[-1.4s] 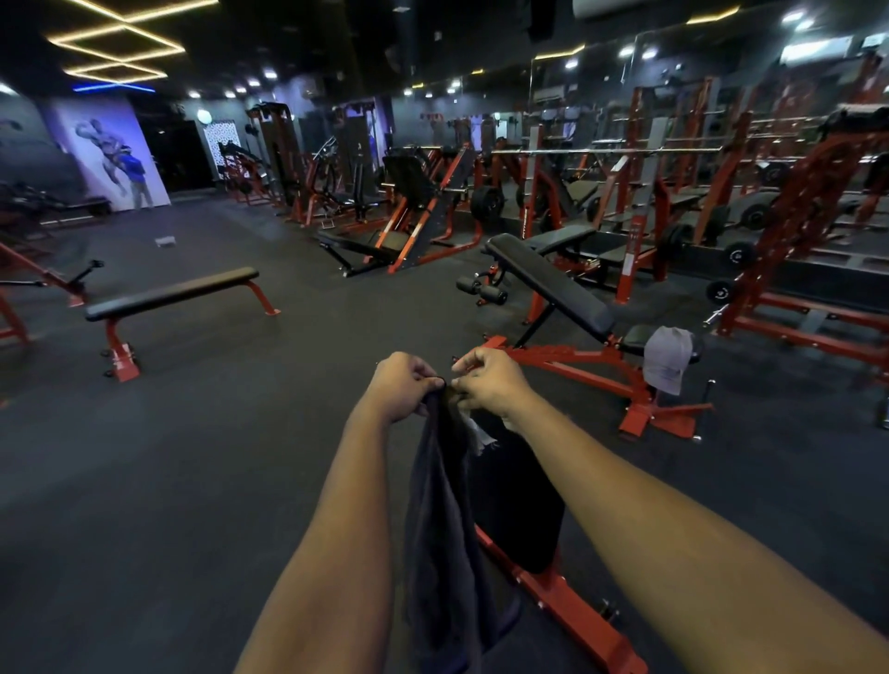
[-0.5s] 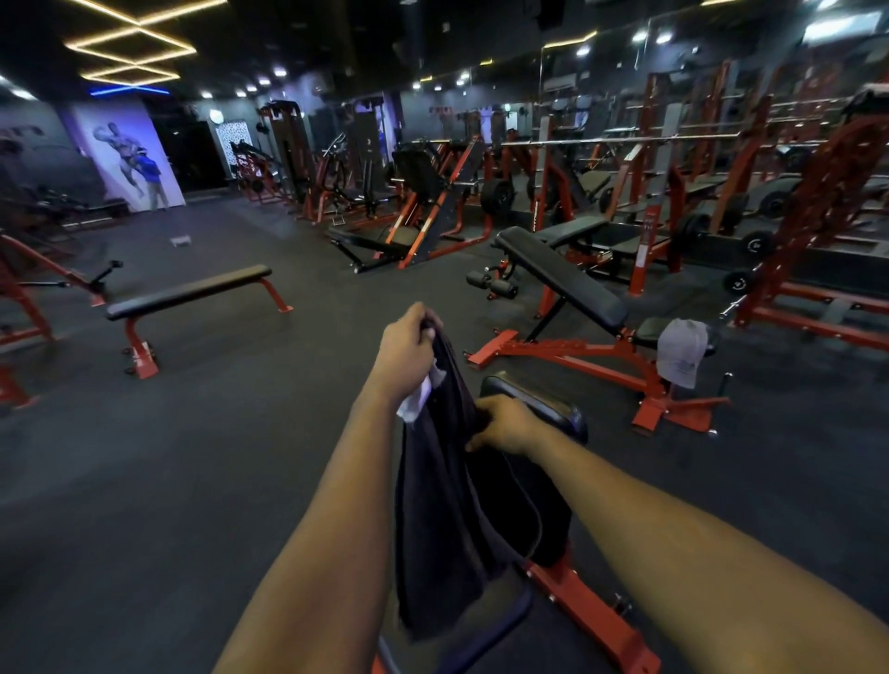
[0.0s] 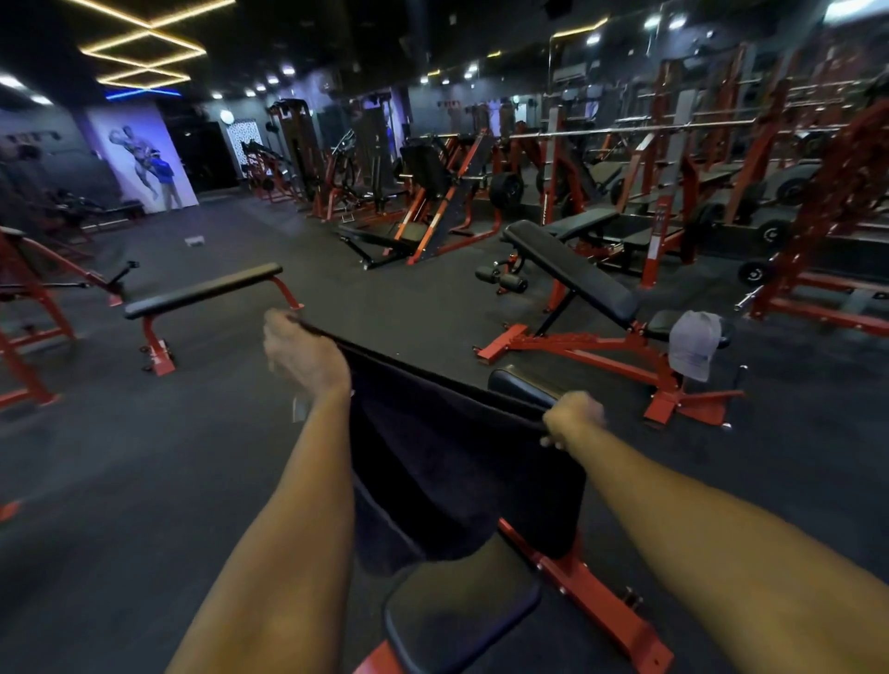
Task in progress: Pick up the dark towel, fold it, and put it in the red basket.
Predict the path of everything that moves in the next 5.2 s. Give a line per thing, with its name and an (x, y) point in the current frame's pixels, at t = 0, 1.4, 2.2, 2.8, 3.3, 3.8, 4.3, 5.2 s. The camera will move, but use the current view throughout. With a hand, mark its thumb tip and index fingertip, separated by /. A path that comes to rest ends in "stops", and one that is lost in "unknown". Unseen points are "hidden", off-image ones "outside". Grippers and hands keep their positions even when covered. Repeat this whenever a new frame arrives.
dark towel with white tag: (438, 452) (483, 516) (477, 466) (454, 487) (430, 466) (445, 595) (451, 596) (430, 478)
left hand: (293, 337)/(293, 321) (393, 379)/(392, 385) (428, 429)/(424, 366) (405, 393)/(403, 389) (383, 451)/(381, 453) (408, 572)/(408, 578) (415, 587)/(414, 585) (381, 478)/(382, 485)
right hand: (561, 417)/(558, 424) (490, 357)/(495, 373) (479, 364)/(467, 364) (521, 391)/(502, 387) (487, 440)/(481, 448) (493, 559)/(493, 571) (490, 561)/(486, 563) (476, 458)/(472, 465)

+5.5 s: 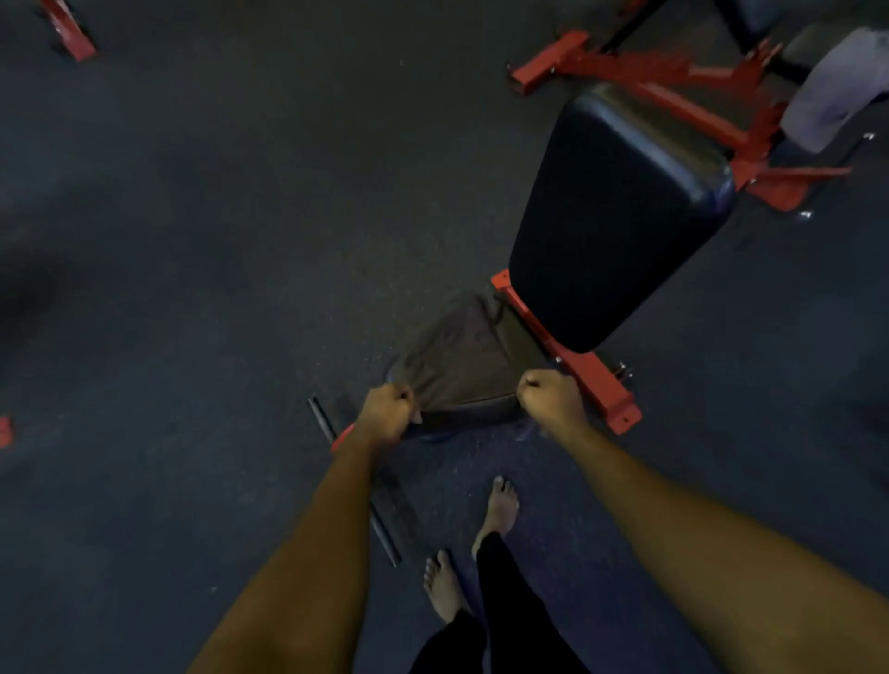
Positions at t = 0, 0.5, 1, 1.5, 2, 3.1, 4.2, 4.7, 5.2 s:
dark towel with white tag: (458, 364) (451, 352) (448, 364) (450, 363) (449, 358) (822, 348) outside outside outside
left hand: (407, 411)/(418, 419) (405, 347)/(403, 345) (416, 359)/(398, 364) (418, 369)/(419, 356) (425, 355)/(395, 351) (716, 295)/(693, 259) outside outside outside
right hand: (527, 393)/(518, 400) (491, 333)/(489, 336) (470, 359)/(504, 342) (466, 355)/(485, 315) (470, 342)/(509, 327) (844, 371)/(858, 350) outside outside outside

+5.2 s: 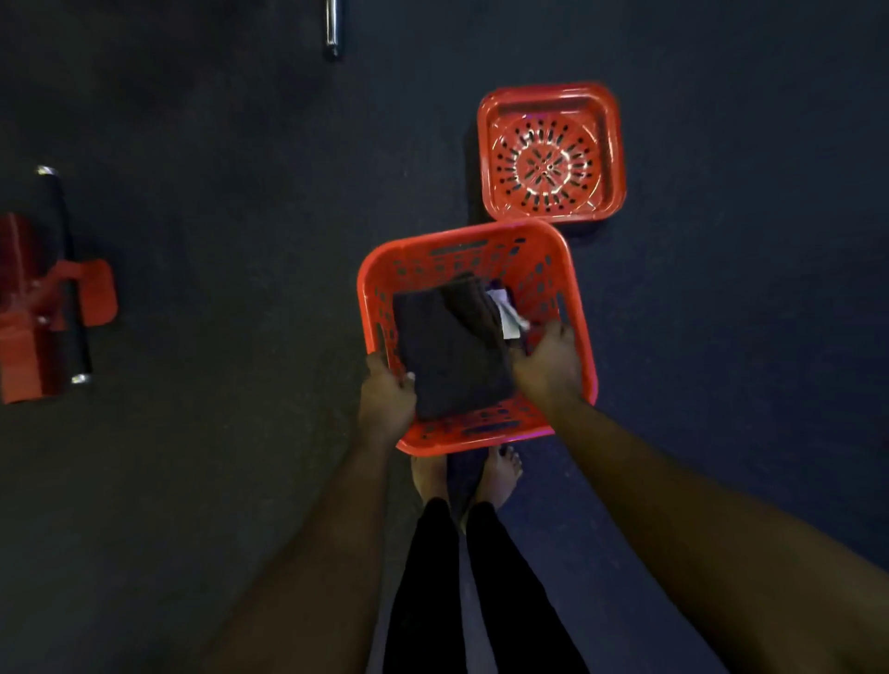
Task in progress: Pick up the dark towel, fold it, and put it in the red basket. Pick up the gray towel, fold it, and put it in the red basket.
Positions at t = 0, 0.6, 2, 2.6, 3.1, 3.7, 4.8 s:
dark towel with white tag: (453, 347) (370, 430) hidden hidden hidden hidden hidden
left hand: (408, 377)/(388, 362) (71, 347)/(68, 315) outside outside outside unknown
right hand: (511, 349)/(538, 331) (262, 287)/(275, 296) outside outside outside unknown

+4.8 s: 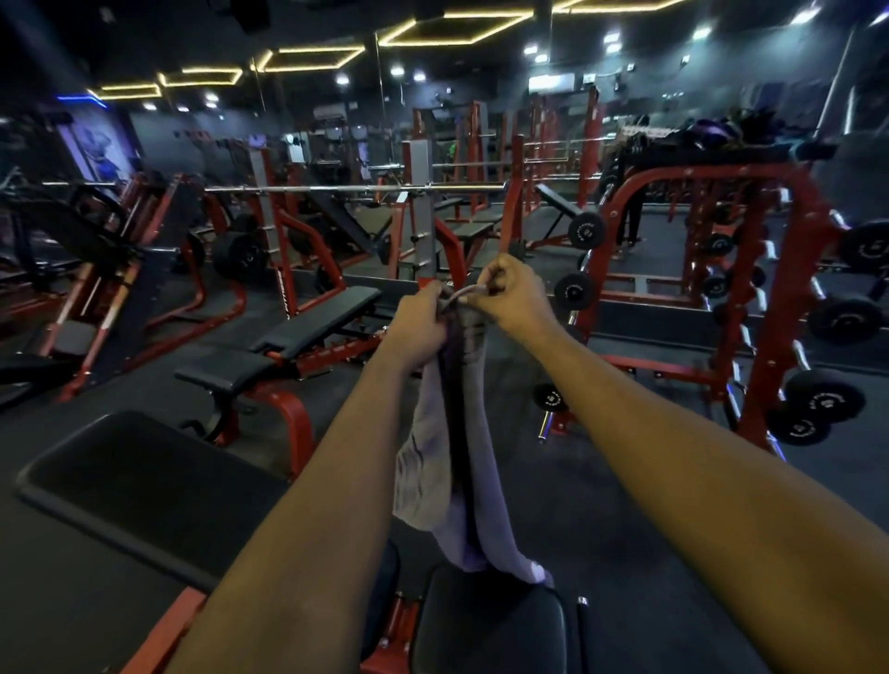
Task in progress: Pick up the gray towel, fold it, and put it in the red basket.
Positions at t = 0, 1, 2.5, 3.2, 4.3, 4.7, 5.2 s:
gray striped towel: (454, 445) (439, 430) (419, 463) (455, 448) (418, 443) (442, 513) (494, 496)
left hand: (451, 317)/(451, 303) (368, 270)/(372, 281) (310, 249)/(312, 262) (362, 284)/(373, 285) (298, 318)/(297, 313) (378, 325)/(378, 337) (440, 347)/(444, 350)
right hand: (466, 301)/(480, 288) (462, 345)/(485, 347) (444, 416)/(451, 419) (459, 396)/(467, 404) (569, 413)/(562, 415) (507, 400)/(502, 398) (457, 356)/(466, 357)

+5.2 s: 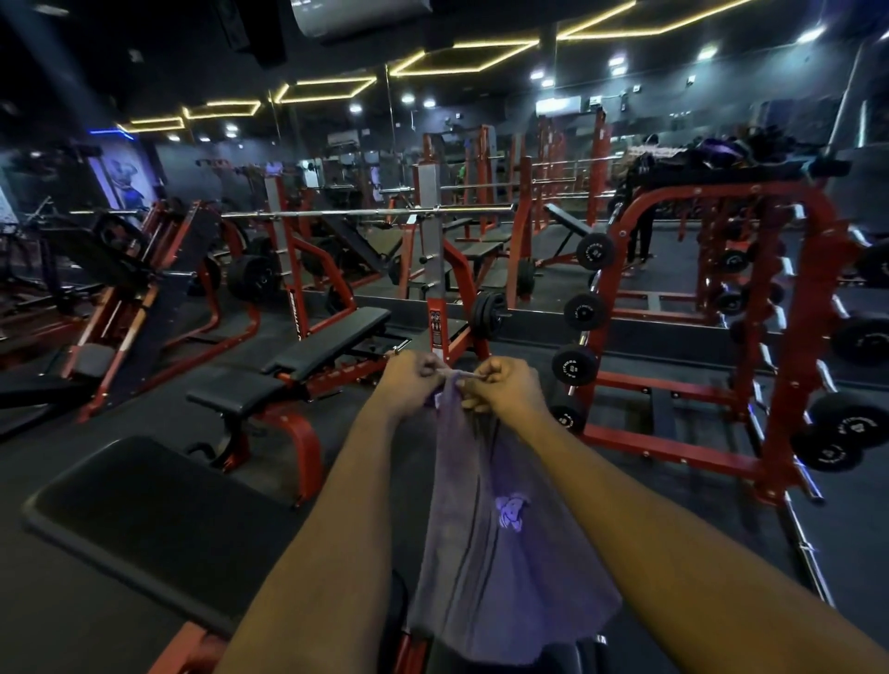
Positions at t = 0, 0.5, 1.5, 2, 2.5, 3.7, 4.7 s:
gray striped towel: (500, 535) (454, 526) (438, 485) (454, 467) (473, 543) (503, 510) (506, 624)
left hand: (444, 376)/(448, 379) (461, 385)/(464, 385) (298, 377)/(298, 354) (303, 394)/(296, 376) (369, 410)/(350, 396) (410, 426)/(413, 423) (452, 640)/(448, 642)
right hand: (461, 385)/(470, 386) (458, 392)/(480, 399) (558, 410)/(574, 419) (594, 373)/(592, 370) (525, 384)/(534, 396) (511, 389)/(510, 378) (574, 625)/(562, 626)

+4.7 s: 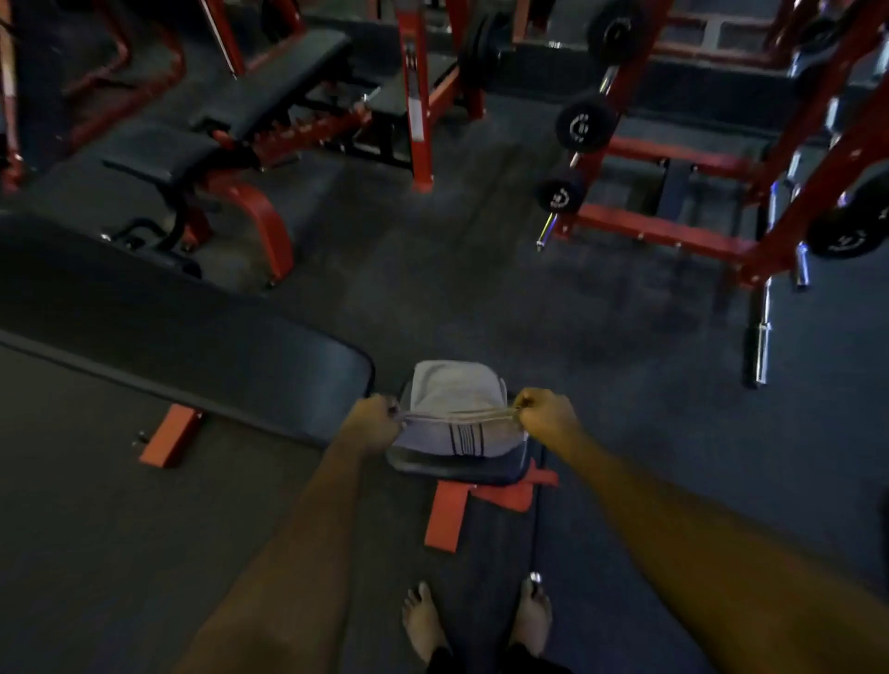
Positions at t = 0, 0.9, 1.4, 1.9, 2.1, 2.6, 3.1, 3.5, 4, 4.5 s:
gray striped towel: (457, 410) (463, 445) (463, 426) (487, 314) (507, 282) (698, 337) outside outside outside outside
left hand: (401, 424)/(398, 424) (425, 409)/(405, 399) (426, 381)/(415, 382) (429, 277)/(413, 279) (445, 246)/(428, 248) (692, 302)/(662, 296) outside outside outside outside
right hand: (524, 412)/(513, 411) (488, 409)/(503, 407) (485, 386)/(489, 390) (516, 283)/(531, 274) (550, 259)/(567, 247) (848, 381)/(875, 365) outside outside outside outside

